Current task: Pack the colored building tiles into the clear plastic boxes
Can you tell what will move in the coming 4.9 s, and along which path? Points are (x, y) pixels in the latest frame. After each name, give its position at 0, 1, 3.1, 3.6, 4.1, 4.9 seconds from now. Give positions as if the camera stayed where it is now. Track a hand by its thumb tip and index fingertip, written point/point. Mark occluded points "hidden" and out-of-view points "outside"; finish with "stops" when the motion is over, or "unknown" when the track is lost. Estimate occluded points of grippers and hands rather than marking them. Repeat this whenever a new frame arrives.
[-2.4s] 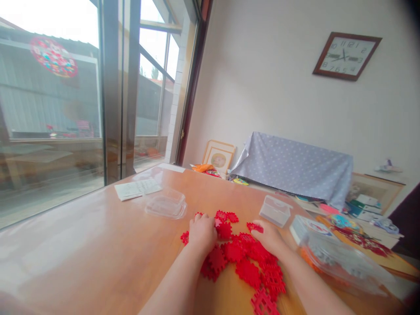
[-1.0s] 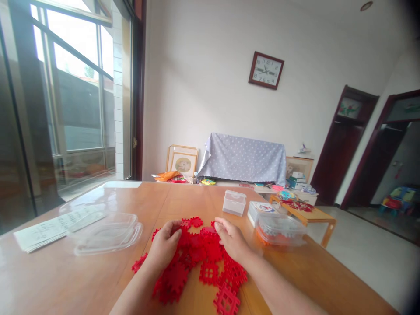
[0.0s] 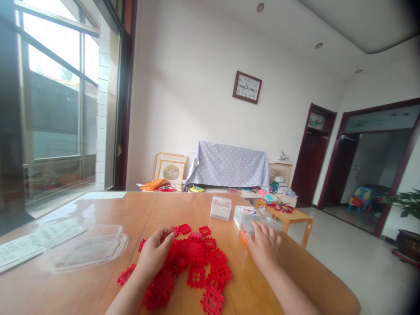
clear plastic box: (264, 229) (192, 227) (171, 236) (174, 230) (168, 229) (159, 227)
clear plastic lid: (266, 223) (196, 222) (206, 226) (210, 226) (210, 226) (199, 220)
bunch of gray building tiles: hidden (189, 230) (168, 248) (179, 252) (179, 266) (179, 266)
left hand: (176, 232)/(175, 232) (168, 226)/(178, 230) (174, 229)/(175, 228) (173, 231)/(166, 223) unknown
right hand: (251, 234)/(251, 223) (205, 237)/(202, 235) (221, 217)/(217, 219) (224, 216)/(220, 219) (225, 217)/(221, 219) (219, 220)/(219, 219)

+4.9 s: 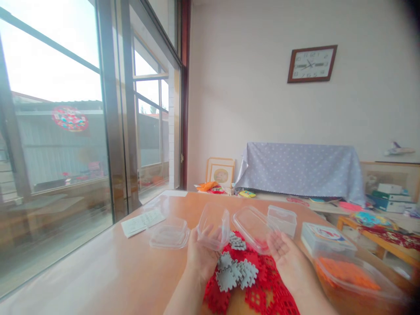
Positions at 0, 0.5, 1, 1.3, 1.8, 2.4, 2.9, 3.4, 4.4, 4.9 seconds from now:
clear plastic box: (214, 227) (221, 240) (218, 229) (212, 226) (198, 225) (167, 220) (169, 226) stops
clear plastic lid: (253, 229) (241, 231) (228, 223) (224, 217) (209, 212) (177, 213) (173, 215) stops
pile of red building tiles: (253, 280) (253, 280) (253, 280) (253, 280) (253, 280) (253, 280) (253, 280) (249, 286) (252, 288) (238, 278)
left hand: (200, 226)/(212, 225) (212, 228)/(221, 229) (207, 228)/(215, 228) (201, 228)/(209, 226) (189, 228)/(199, 224) (186, 237)/(190, 234) (189, 236)/(190, 235) (229, 259)/(219, 234) (227, 240)/(219, 246) (219, 240)/(219, 250)
right hand: (280, 235)/(280, 234) (272, 234)/(267, 231) (244, 252)/(242, 250) (218, 250)/(221, 231) (201, 236)/(204, 229) (182, 230)/(182, 223) (186, 230)/(183, 221) (230, 237)/(231, 226) (249, 238)/(252, 249) (222, 232)/(221, 223)

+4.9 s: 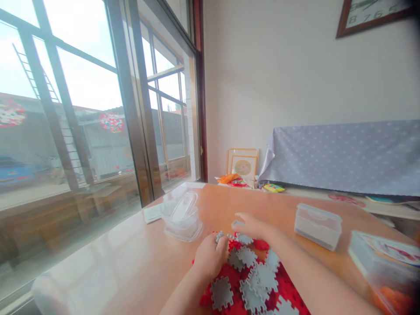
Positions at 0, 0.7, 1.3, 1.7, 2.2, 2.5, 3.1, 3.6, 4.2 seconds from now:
bunch of gray building tiles: (249, 271) (258, 293) (248, 277) (250, 270) (255, 275) (253, 268) (253, 259) (245, 256) (237, 250)
pile of red building tiles: (253, 282) outside (259, 306) (261, 313) outside (263, 307) (268, 300) (259, 294) (263, 301)
left hand: (227, 239)/(227, 250) (236, 248)/(233, 241) (249, 274)/(242, 249) (235, 241)/(224, 228) (244, 251)/(230, 226) (259, 298)/(253, 253) (228, 239)/(227, 224) (231, 240)/(235, 234) (252, 267)/(258, 261)
right hand: (234, 229)/(235, 219) (260, 248)/(251, 242) outside/(259, 260) (283, 261)/(275, 251) (295, 283)/(288, 255) outside/(276, 266) (292, 281)/(289, 252) outside/(275, 276) (284, 260)/(283, 257)

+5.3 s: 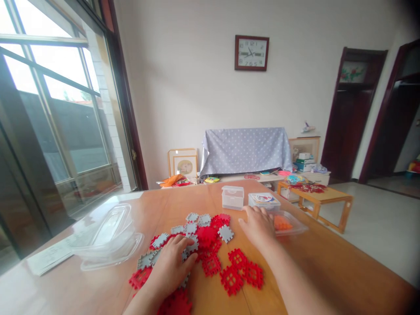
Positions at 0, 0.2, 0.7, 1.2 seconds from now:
clear box of orange tiles: (285, 225) (286, 225) (276, 229) (225, 231)
right hand: (243, 219)/(244, 211) (255, 222)/(255, 217) (253, 229)/(252, 226) (233, 233)/(230, 233)

